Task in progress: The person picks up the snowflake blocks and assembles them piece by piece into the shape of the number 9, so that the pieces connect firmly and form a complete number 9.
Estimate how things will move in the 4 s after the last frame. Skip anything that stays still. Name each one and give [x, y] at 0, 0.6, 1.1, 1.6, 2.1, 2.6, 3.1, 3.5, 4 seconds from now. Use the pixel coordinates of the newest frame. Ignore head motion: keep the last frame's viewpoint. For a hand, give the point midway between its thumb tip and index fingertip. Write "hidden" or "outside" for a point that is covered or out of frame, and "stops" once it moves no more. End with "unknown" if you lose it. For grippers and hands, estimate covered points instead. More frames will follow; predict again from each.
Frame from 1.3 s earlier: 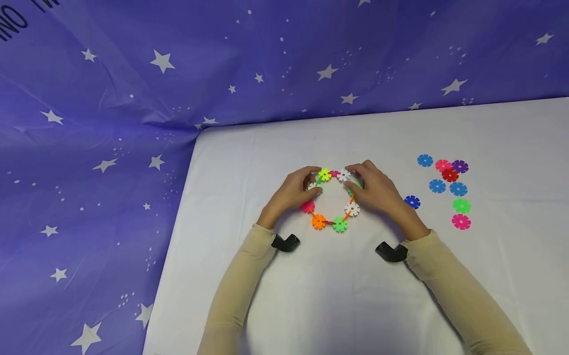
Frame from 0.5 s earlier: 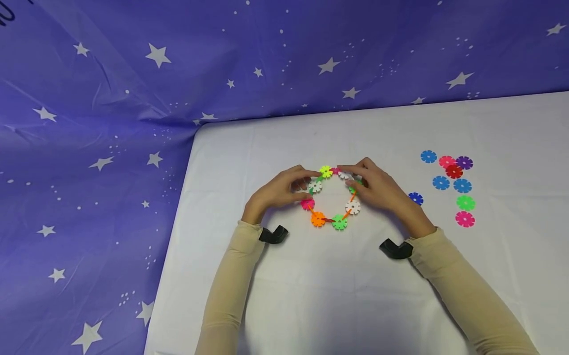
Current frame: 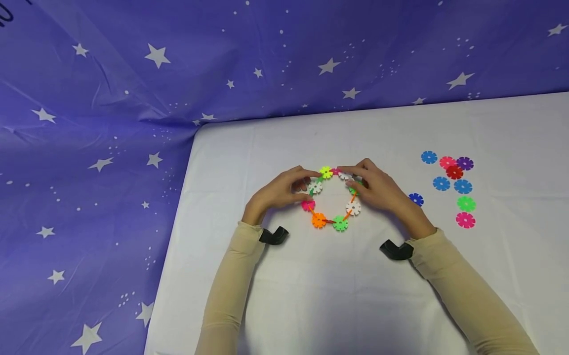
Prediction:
multicolored snowflake block ring: [332, 198] [330, 210] stops
left hand: [316, 189] [320, 190] [326, 196] [323, 193] [323, 190] [324, 191] [324, 191] [325, 190] [315, 190]
right hand: [343, 176] [332, 188] [334, 191] [331, 192] [332, 188] [332, 188] [332, 190] [332, 189] [340, 190]

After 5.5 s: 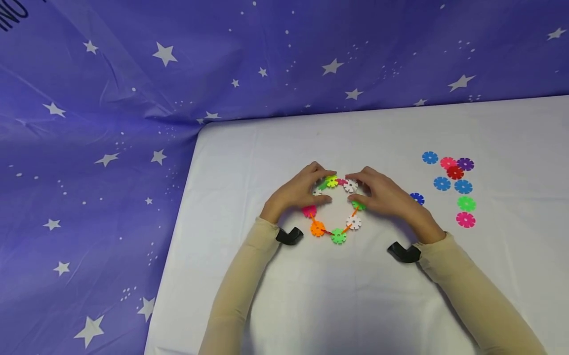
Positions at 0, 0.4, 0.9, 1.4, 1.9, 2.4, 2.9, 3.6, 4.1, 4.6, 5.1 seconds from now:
left hand: [331, 187] [311, 192] [312, 194] [313, 193] [315, 190] [312, 190] [322, 204] [314, 224] [311, 222] [314, 213] [314, 198]
right hand: [348, 190] [345, 184] [326, 184] [325, 186] [325, 186] [323, 185] [351, 200] [341, 203] [346, 195] [344, 192] [345, 186]

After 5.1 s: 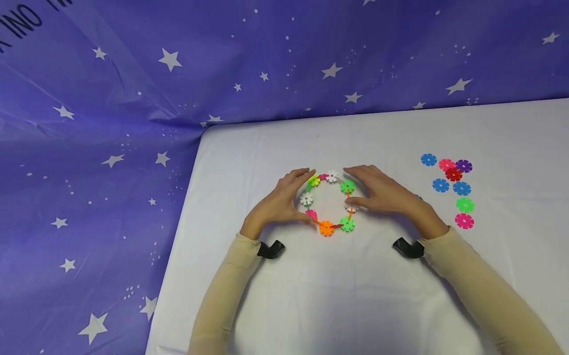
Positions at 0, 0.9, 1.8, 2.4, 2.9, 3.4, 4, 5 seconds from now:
multicolored snowflake block ring: [329, 202] [330, 205] [333, 211] stops
left hand: [314, 199] [328, 179] [332, 186] [332, 186] [330, 191] [332, 190] [327, 190] [319, 191]
right hand: [345, 188] [380, 189] [408, 202] [372, 200] [344, 198] stops

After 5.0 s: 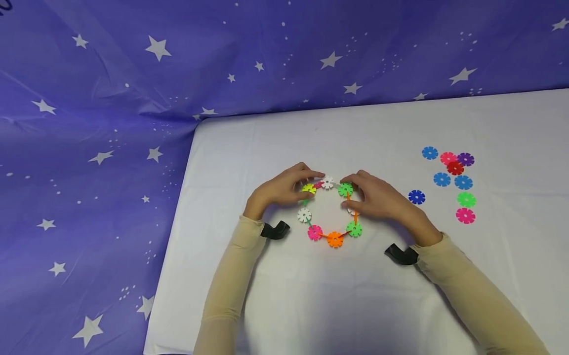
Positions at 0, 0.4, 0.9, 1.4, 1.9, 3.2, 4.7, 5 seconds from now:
left hand: [318, 187] [309, 199] [309, 205] [309, 202] [312, 225] [309, 198] [308, 197] [309, 194]
right hand: [342, 196] [340, 194] [341, 195] [339, 191] [317, 189] [333, 188] [326, 187] [326, 186]

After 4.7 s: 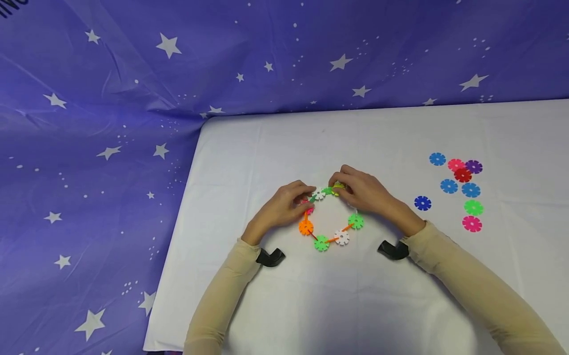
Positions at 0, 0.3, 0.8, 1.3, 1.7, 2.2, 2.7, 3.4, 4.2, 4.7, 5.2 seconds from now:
dark blue snowflake block: [423, 203] [423, 203] [423, 203] [423, 203] [423, 203] [423, 203] [423, 203] [425, 200] [361, 179] [354, 186] [354, 188]
left hand: [314, 199] [314, 196] [330, 194] [329, 196] [321, 198] [320, 200] [316, 209] [339, 188] [339, 190] [343, 193] [344, 195]
right hand: [332, 190] [332, 189] [378, 203] [356, 215] [356, 212] [354, 204] [345, 190] [420, 204] [362, 178] [355, 187] [354, 189]

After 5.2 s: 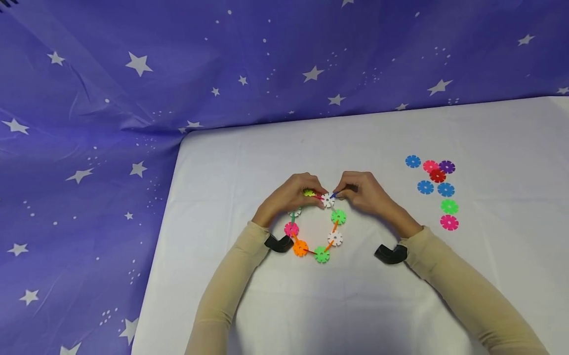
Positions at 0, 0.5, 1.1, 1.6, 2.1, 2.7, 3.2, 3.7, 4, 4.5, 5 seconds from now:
dark blue snowflake block: [333, 194] [341, 194] [341, 194] [341, 194] [344, 196] [346, 197] stops
light blue snowflake block: [425, 187] [426, 188] [427, 190] [368, 191] [355, 190] [356, 192] [355, 194] stops
light blue snowflake block: [413, 161] [413, 161] [413, 161] [413, 161] [413, 161] [413, 161] [413, 161] [413, 161] [413, 161] [409, 170] [366, 193]
left hand: [325, 202] [329, 198] [335, 197] [338, 199] [340, 201] [341, 203] [343, 203] [344, 203] [341, 198] [356, 200] [354, 201]
right hand: [335, 195] [409, 179] [427, 192] [367, 190] [351, 188] [351, 190] [350, 192] unknown

